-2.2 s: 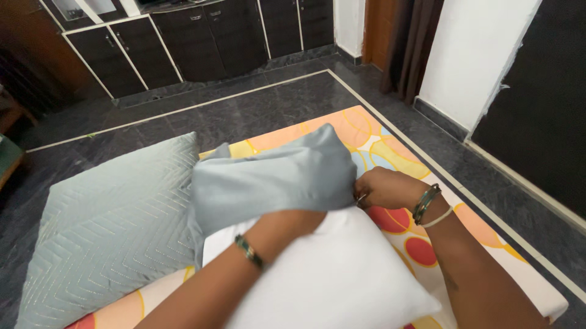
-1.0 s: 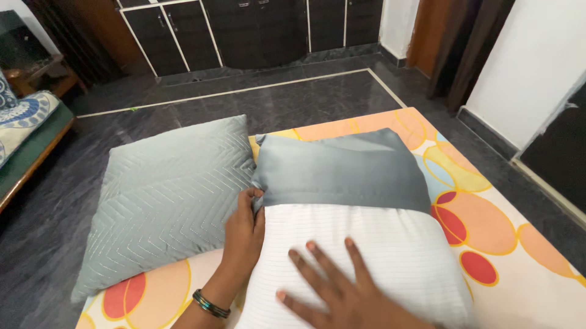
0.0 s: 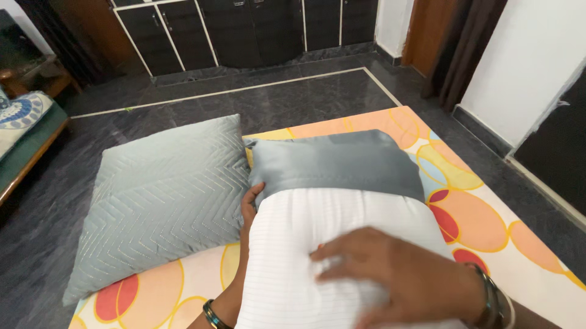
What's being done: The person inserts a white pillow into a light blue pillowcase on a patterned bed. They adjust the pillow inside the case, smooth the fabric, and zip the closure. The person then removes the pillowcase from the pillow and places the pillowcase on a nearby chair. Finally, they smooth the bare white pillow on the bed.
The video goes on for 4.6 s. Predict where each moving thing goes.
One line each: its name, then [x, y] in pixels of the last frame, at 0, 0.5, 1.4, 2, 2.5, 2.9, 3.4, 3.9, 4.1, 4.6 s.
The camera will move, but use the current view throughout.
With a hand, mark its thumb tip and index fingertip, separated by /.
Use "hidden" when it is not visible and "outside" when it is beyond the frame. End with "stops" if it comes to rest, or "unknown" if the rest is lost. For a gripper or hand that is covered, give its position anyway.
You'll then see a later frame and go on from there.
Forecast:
white pillow: [339, 224] [358, 214] [364, 256] [373, 233] [369, 228] [352, 205] [337, 187] [333, 208] [344, 221] [360, 224]
light blue satin pillowcase: [336, 164] [336, 165] [322, 180] [318, 180] [316, 176] [323, 158] [344, 149] [333, 160] [332, 165] [335, 169]
left hand: [299, 228]/[289, 195] [303, 233]/[284, 192] [273, 273]/[287, 232] [412, 318]/[427, 279] [431, 294]/[457, 256] [362, 237]/[402, 199] [328, 201]/[347, 166] [363, 234]/[388, 195] [384, 285]/[416, 248] [256, 228]/[255, 208]
right hand: [351, 304]/[317, 265] [317, 293]/[295, 237] [329, 222]/[323, 199] [419, 194]/[400, 169] [411, 187]/[411, 184] [407, 182]/[406, 178] [396, 190]/[403, 196] [420, 204]/[422, 199] [428, 197]/[421, 178] [314, 277]/[278, 246]

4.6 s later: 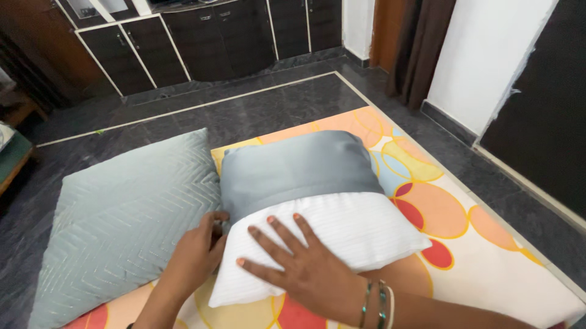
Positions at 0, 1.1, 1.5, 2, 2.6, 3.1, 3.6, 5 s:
white pillow: [320, 222] [343, 208] [318, 211] [294, 217] [275, 198] [271, 194] [270, 194] [287, 209]
light blue satin pillowcase: [300, 171] [292, 174] [295, 171] [285, 170] [276, 157] [278, 151] [276, 152] [286, 167]
left hand: [226, 237]/[224, 217] [262, 269]/[276, 231] [224, 237]/[235, 218] [260, 254]/[272, 226] [326, 209]/[343, 170] [321, 198]/[348, 170] [332, 206]/[330, 190] [277, 274]/[284, 238]
right hand: [281, 278]/[240, 252] [317, 216]/[309, 198] [298, 250]/[272, 214] [375, 195]/[359, 172] [358, 178]/[353, 168] [355, 176]/[353, 167] [357, 181]/[370, 186] [320, 240]/[309, 238]

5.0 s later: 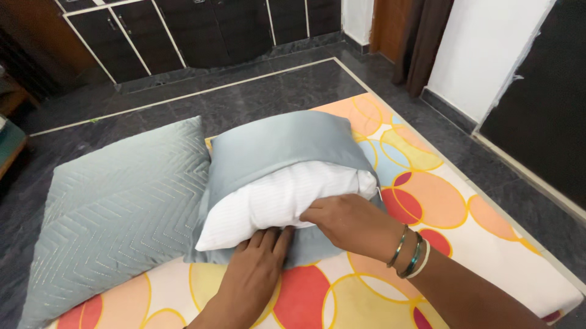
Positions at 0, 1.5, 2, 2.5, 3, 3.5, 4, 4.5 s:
white pillow: [286, 194] [315, 210] [298, 216] [354, 212] [314, 236] [373, 194] [382, 198] [367, 191]
light blue satin pillowcase: [284, 153] [301, 177] [295, 177] [301, 173] [298, 172] [317, 168] [314, 170] [301, 170]
left hand: [275, 258]/[282, 223] [277, 265]/[261, 259] [275, 235]/[259, 238] [337, 292]/[316, 284] [274, 221]/[265, 216] [295, 231]/[286, 228] [306, 240]/[296, 238] [299, 241]/[290, 223]
right hand: [319, 224]/[307, 223] [345, 178]/[366, 189] [327, 231]/[320, 214] [297, 260]/[267, 243] [290, 221]/[277, 202] [268, 170]/[263, 151] [281, 166]/[277, 146] [263, 176]/[257, 156]

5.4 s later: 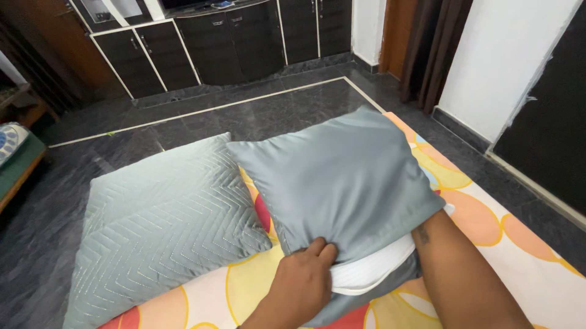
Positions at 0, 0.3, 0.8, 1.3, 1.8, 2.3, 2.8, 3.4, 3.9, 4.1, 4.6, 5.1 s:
white pillow: [375, 265] [380, 261] [374, 274] [378, 287] [375, 288] [371, 274] [361, 252] [334, 222] [345, 228] [346, 241] [340, 228] [346, 228]
light blue satin pillowcase: [339, 194] [335, 194] [332, 199] [329, 197] [337, 201] [343, 197] [333, 194] [336, 189] [334, 184] [326, 186] stops
left hand: [325, 271]/[329, 256] [314, 267]/[318, 254] [318, 301]/[308, 290] [287, 219]/[267, 198] [289, 235]/[277, 212] [289, 228]/[271, 199] [299, 229]/[266, 195] [304, 245]/[279, 207] [320, 254]/[314, 232] [329, 269]/[323, 249] [313, 249]/[304, 242] [336, 257]/[311, 247]
right hand: [360, 170]/[356, 154] [348, 179]/[343, 163] [346, 179]/[342, 162] [357, 186]/[354, 170] [358, 164]/[358, 146] [335, 143]/[338, 122] [342, 166]/[345, 144] [308, 175]/[312, 150] [300, 197]/[298, 174] [315, 217]/[312, 193] [353, 219]/[360, 194] [371, 224]/[352, 210]

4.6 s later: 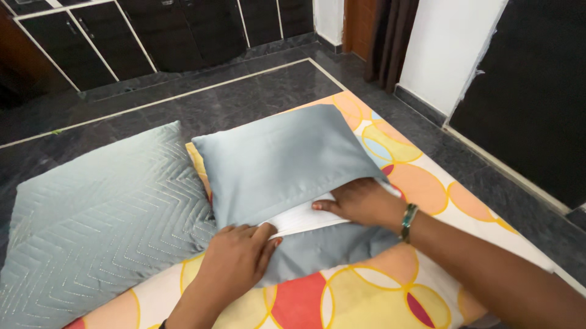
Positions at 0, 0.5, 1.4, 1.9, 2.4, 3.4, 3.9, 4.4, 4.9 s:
white pillow: [304, 217] [309, 215] [269, 239] [282, 229] [276, 229] [283, 216] [282, 230] [324, 214] [310, 214]
light blue satin pillowcase: [288, 178] [284, 180] [292, 186] [294, 180] [299, 177] [291, 181] [292, 183] [291, 191] [302, 189]
left hand: [277, 241]/[268, 235] [301, 245]/[275, 239] [357, 220]/[346, 221] [367, 218]/[360, 211] [363, 205]/[350, 209] [372, 217]/[383, 193] [376, 246]/[381, 242] [307, 239]/[326, 214] [215, 256]/[228, 226]
right hand: [317, 206]/[322, 181] [332, 209]/[314, 197] [355, 196]/[346, 199] [379, 188]/[367, 188] [369, 227]/[374, 216] [354, 156]/[363, 173] [359, 157]/[363, 163] [359, 153]/[363, 159] [363, 144]/[363, 142]

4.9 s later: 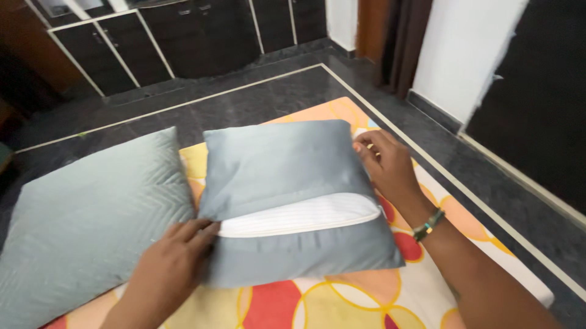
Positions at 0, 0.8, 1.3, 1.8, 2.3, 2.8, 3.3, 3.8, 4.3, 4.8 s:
white pillow: [298, 216] [301, 218] [320, 227] [322, 219] [307, 226] [294, 233] [296, 237] [332, 193] [275, 211] [268, 243]
light blue satin pillowcase: [291, 190] [291, 189] [288, 208] [292, 200] [290, 203] [268, 211] [274, 205] [295, 203] [298, 208] [311, 217]
left hand: [201, 252]/[216, 223] [228, 258]/[232, 241] [237, 267]/[242, 260] [229, 227]/[218, 248] [219, 221]/[209, 238] [225, 238]/[209, 226] [225, 257]/[226, 238] [278, 235]/[267, 223] [237, 189]/[233, 179] [273, 276]/[224, 214]
right hand: [357, 147]/[359, 144] [347, 156]/[346, 153] [273, 310]/[256, 275] [266, 286]/[250, 269] [254, 284]/[249, 292] [314, 191]/[307, 182] [358, 186]/[352, 178] [365, 155]/[355, 151] [322, 212]/[314, 216] [267, 198]/[256, 171]

